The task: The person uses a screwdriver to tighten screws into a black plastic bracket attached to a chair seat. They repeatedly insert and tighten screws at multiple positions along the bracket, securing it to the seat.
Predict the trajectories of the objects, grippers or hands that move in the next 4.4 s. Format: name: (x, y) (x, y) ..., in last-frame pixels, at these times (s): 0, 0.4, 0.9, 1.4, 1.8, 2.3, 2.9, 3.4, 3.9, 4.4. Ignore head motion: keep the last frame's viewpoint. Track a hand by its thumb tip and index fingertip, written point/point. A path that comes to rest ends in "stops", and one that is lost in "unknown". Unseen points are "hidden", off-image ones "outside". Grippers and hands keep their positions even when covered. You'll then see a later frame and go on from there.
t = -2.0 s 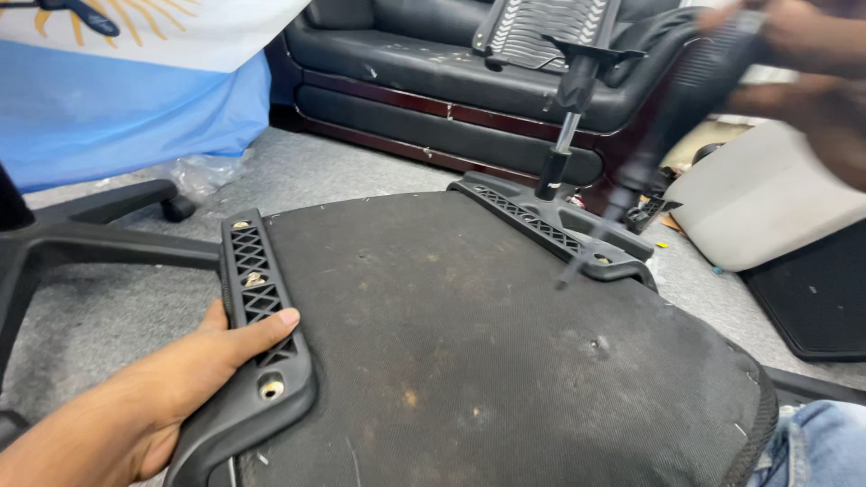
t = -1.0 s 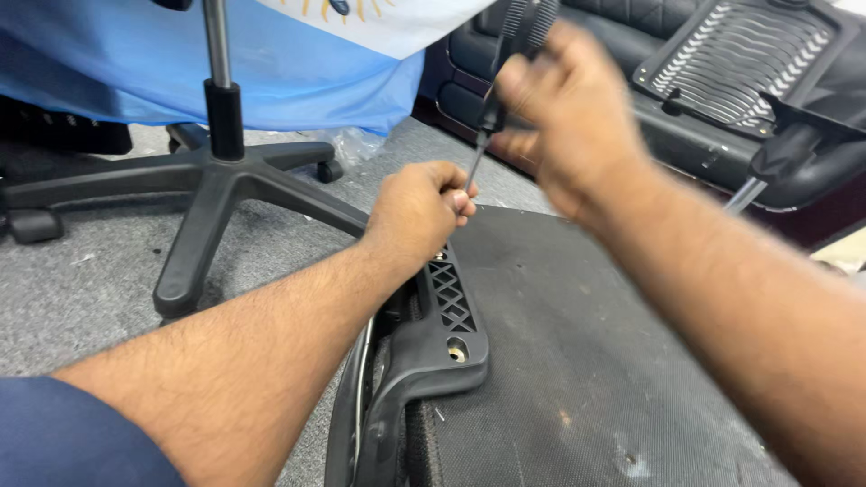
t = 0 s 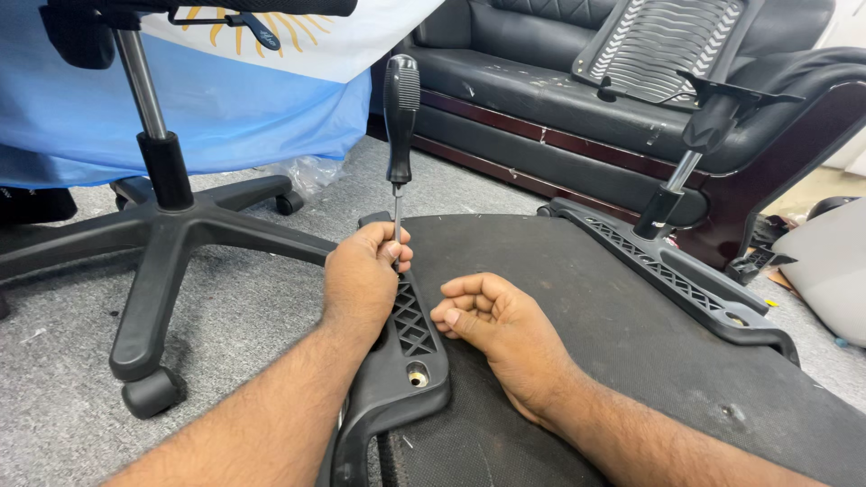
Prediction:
black-handled screwdriver: (399, 156) (406, 158) (424, 154) (406, 150) (410, 151) (409, 149) (404, 153) (436, 165) (419, 154) (404, 157)
right hand: (450, 310)/(443, 294) (453, 321)/(447, 302) (457, 312)/(450, 294) (457, 313)/(448, 295) (457, 313)/(448, 295) (456, 312)/(449, 295) (455, 312)/(448, 294) (420, 222)/(410, 216) (397, 215)/(407, 222) (398, 216)/(393, 219)

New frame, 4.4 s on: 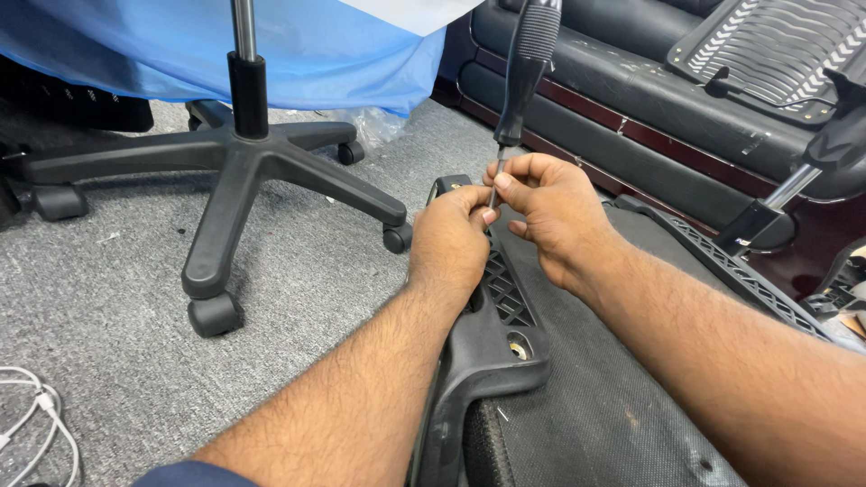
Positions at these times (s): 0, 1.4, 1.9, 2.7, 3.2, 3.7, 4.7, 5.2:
black-handled screwdriver: (514, 115) (536, 128) (511, 124) (507, 118) (511, 117) (517, 119) stops
left hand: (494, 210)/(496, 201) (486, 216)/(486, 215) (481, 217)/(487, 218) (485, 212)/(488, 211) (495, 209)/(487, 215) (489, 207)/(490, 206) stops
right hand: (496, 176)/(489, 179) (488, 188)/(501, 199) (504, 142)/(504, 115) (504, 129)/(504, 97) (494, 128)/(500, 105) (504, 137)/(503, 110) (501, 142)/(504, 129) (501, 152)/(500, 131)

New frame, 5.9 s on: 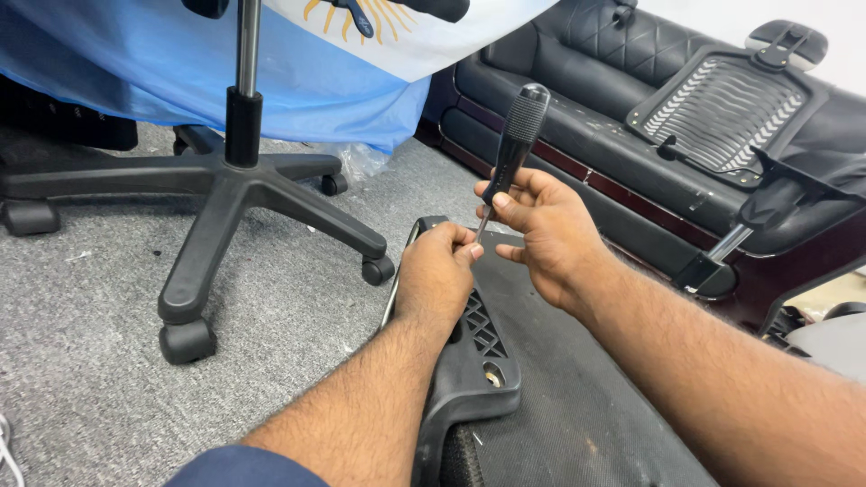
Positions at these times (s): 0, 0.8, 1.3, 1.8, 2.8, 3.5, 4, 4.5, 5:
left hand: (477, 248)/(471, 248) (480, 247)/(468, 240) (480, 247)/(473, 250) (479, 249)/(474, 254) (477, 245)/(489, 250) (474, 248)/(483, 249) stops
right hand: (494, 196)/(487, 178) (491, 194)/(494, 179) (497, 197)/(493, 174) (500, 187)/(496, 159) (494, 184)/(559, 78) (493, 185)/(546, 74) (490, 173)/(541, 71) (507, 171)/(562, 72) (494, 166)/(539, 68)

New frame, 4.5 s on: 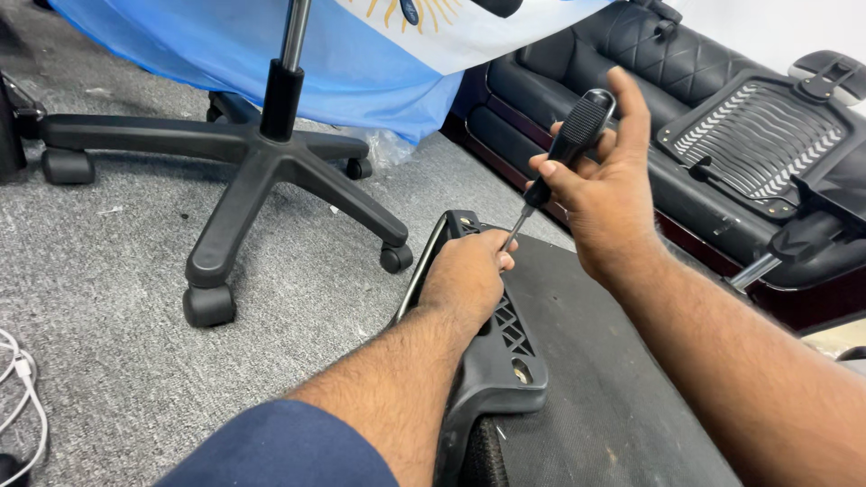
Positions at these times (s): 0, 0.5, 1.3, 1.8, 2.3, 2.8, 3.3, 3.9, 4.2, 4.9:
left hand: (503, 255)/(510, 249) (508, 249)/(510, 252) (505, 250)/(509, 262) (503, 253)/(505, 262) (511, 246)/(503, 240) (511, 243)/(514, 249) (508, 243)/(516, 253) (511, 254)/(515, 260) (510, 254)/(513, 264) (505, 252)/(510, 267)
right hand: (551, 172)/(621, 78) (538, 166)/(598, 72) (539, 172)/(588, 74) (543, 180)/(594, 74) (546, 182)/(613, 82) (539, 181)/(598, 83) (537, 180)/(597, 85) (546, 164)/(599, 88) (546, 177)/(596, 77) (545, 169)/(606, 70)

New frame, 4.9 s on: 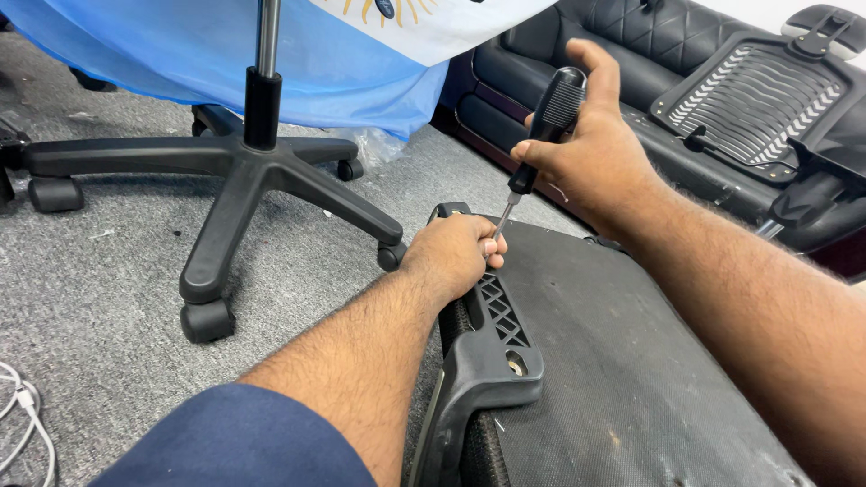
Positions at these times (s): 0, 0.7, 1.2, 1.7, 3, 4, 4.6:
right hand: (522, 153)/(575, 48) (527, 160)/(564, 44) (528, 163)/(567, 67) (525, 154)/(578, 71) (526, 159)/(578, 64) (527, 166)/(571, 57) (526, 155)/(568, 34)

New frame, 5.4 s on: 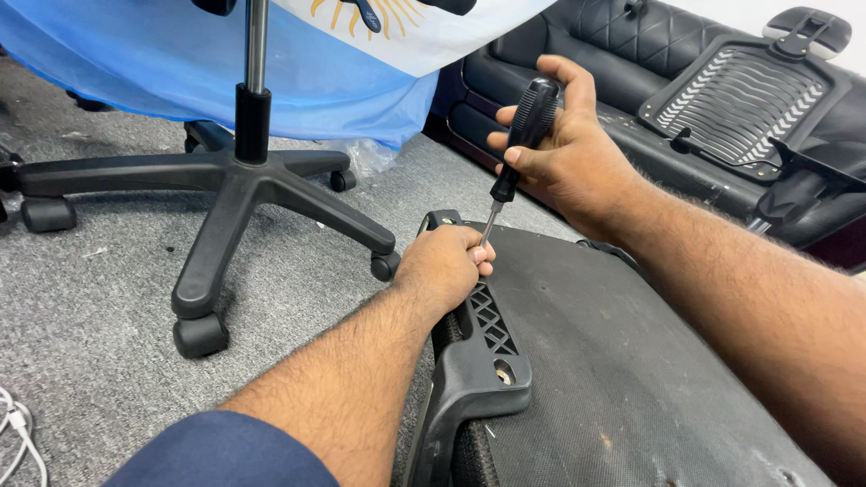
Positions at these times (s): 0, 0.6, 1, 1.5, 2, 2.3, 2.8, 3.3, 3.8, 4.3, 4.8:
right hand: (511, 154)/(545, 61) (504, 157)/(547, 73) (516, 158)/(547, 80) (516, 170)/(541, 68) (506, 164)/(557, 89) (521, 163)/(544, 72) (505, 162)/(548, 81) (501, 166)/(545, 89) (520, 160)/(539, 87) (514, 156)/(535, 72) (514, 154)/(549, 86)

